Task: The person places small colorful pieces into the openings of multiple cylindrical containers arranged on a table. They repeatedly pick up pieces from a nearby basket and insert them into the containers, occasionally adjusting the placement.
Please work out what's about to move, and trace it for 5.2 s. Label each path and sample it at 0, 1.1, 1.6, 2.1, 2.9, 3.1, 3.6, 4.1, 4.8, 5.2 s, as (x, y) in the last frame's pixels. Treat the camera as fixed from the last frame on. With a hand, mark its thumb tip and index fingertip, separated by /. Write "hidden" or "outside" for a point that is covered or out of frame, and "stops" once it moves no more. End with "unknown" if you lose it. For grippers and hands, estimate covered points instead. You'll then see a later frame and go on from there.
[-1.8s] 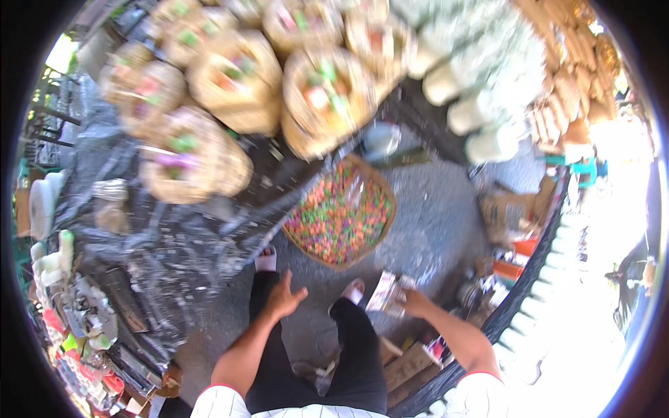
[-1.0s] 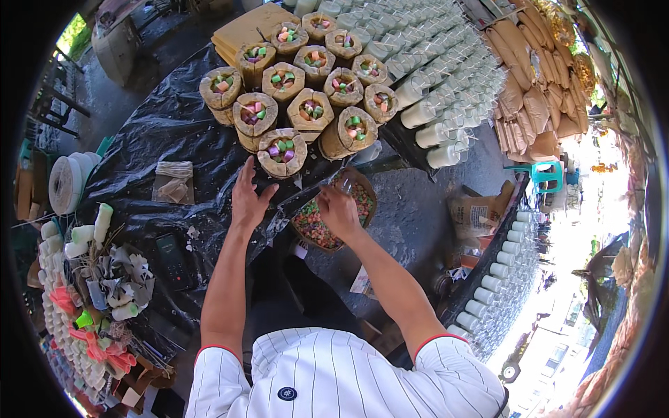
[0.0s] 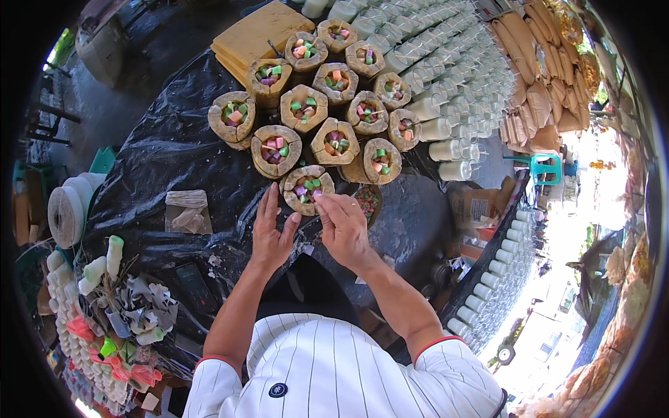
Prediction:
left hand: (299, 215)/(274, 183) (295, 192)/(285, 184) (292, 196)/(283, 182) (304, 213)/(309, 194) (307, 220)/(309, 198) (307, 221)/(307, 199) (302, 223)/(300, 199) (304, 223)/(301, 198) (271, 186)/(260, 162) (276, 179)/(268, 156)
right hand: (321, 208)/(320, 198) (317, 214)/(317, 200) (314, 197)/(317, 188) (336, 168)/(341, 154) (335, 158)/(341, 147) (330, 156)/(340, 145) (342, 150)/(344, 145) (333, 153)/(333, 145) (303, 174)/(288, 159) (297, 178)/(286, 151)

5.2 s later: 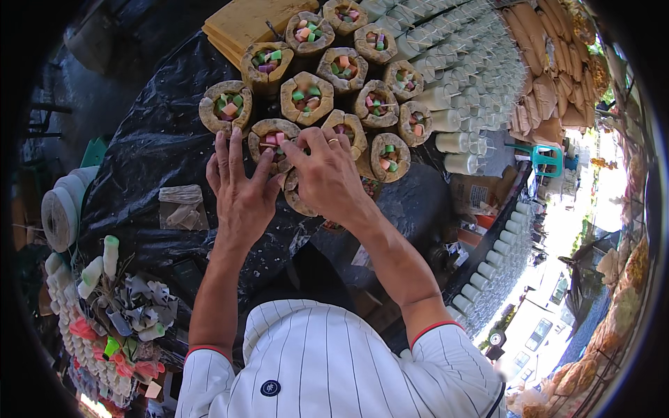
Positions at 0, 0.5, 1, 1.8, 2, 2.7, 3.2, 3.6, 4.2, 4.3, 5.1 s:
left hand: (275, 175)/(267, 150) (252, 162)/(240, 136) (236, 134)/(230, 112) (281, 261)/(273, 241) (278, 263)/(266, 245) (283, 270)/(251, 248) (280, 268)/(250, 246) (276, 267)/(247, 248) (274, 264)/(246, 247) (276, 264)/(248, 246) (284, 261)/(260, 243)
right hand: (299, 174)/(286, 145) (300, 163)/(285, 141) (305, 171)/(298, 153) (351, 266)/(352, 263) (351, 258)/(351, 256) (321, 213)/(329, 210) (339, 209)/(337, 206) (341, 212)/(338, 209) (347, 213)/(346, 210) (349, 214)/(349, 210) (373, 216)/(367, 213)

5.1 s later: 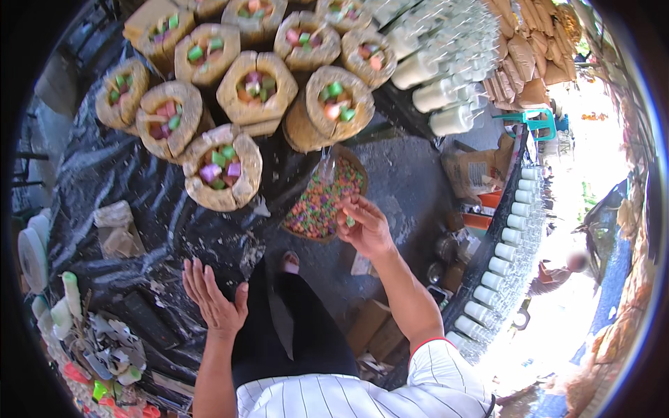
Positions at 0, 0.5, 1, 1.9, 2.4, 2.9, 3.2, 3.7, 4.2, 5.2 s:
green wax piece: (350, 220) (406, 174) hidden hidden (391, 105) (388, 115) (376, 110) (375, 100) (367, 83) (349, 50)
pink wax piece: (348, 203) (401, 150) (382, 133) (340, 98) (341, 99) (338, 101) (336, 99) (339, 101) (351, 45) (301, 42)
right hand: (350, 208)/(342, 206) (405, 147)/(394, 139) (378, 100)/(373, 92) (358, 84)/(350, 75) (348, 101)/(353, 94) (348, 108)/(346, 100) (338, 104)/(342, 97) (339, 102)/(349, 101) (351, 48)/(356, 53) (325, 48)/(320, 41)

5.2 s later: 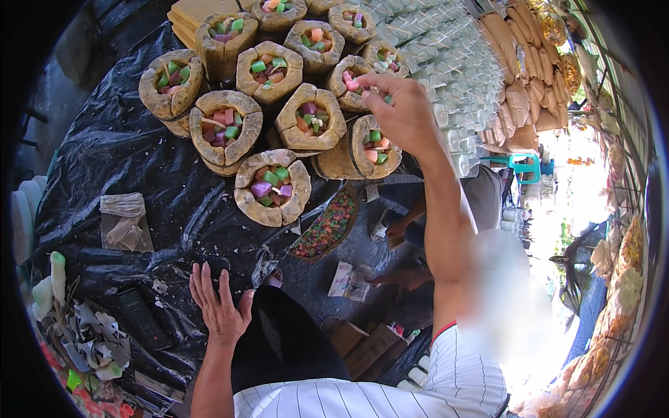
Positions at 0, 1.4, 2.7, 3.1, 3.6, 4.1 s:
green wax piece: (388, 99) hidden hidden (431, 149) (392, 283) (426, 131)
left hand: (249, 291)/(222, 269) (250, 290)/(222, 268) (248, 291)/(223, 268) (249, 287)/(222, 266) (187, 213)/(162, 197) (195, 188)/(173, 168)
right hand: (369, 93)/(363, 83) (370, 82)/(362, 73) (391, 60)/(391, 89) (439, 130)/(419, 161) (400, 269)/(388, 265) (427, 133)/(423, 125)

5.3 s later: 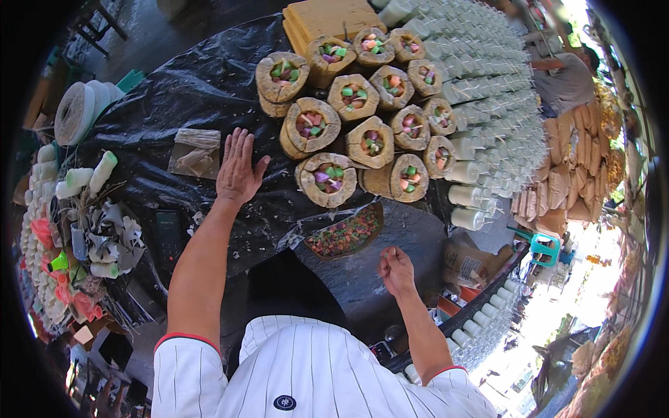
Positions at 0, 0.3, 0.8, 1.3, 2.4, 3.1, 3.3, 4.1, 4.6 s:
green wax piece: (409, 234) (398, 246) (393, 255) hidden hidden (339, 257) (375, 235) (456, 160) (448, 153)
right hand: (392, 247)/(383, 252) (407, 239)/(396, 241) (405, 240)/(390, 243) (398, 248)/(387, 254) (365, 261)/(362, 255) (341, 251)/(341, 249) (380, 238)/(377, 233) (454, 158)/(457, 155) (447, 162)/(452, 156)

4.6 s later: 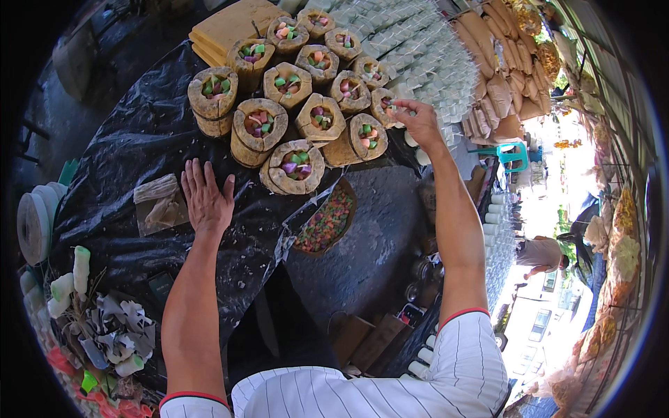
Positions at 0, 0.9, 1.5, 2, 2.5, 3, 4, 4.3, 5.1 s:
green wax piece: (390, 103) hidden hidden hidden hidden (404, 111) (414, 110) (416, 110) hidden
right hand: (393, 111)/(395, 104) (395, 102)/(399, 99) (410, 139)/(413, 136) (401, 111)/(401, 105) (423, 121)/(420, 119) (409, 103)/(403, 105) (424, 123)/(418, 125) (420, 102)/(412, 106) (408, 102)/(403, 99)

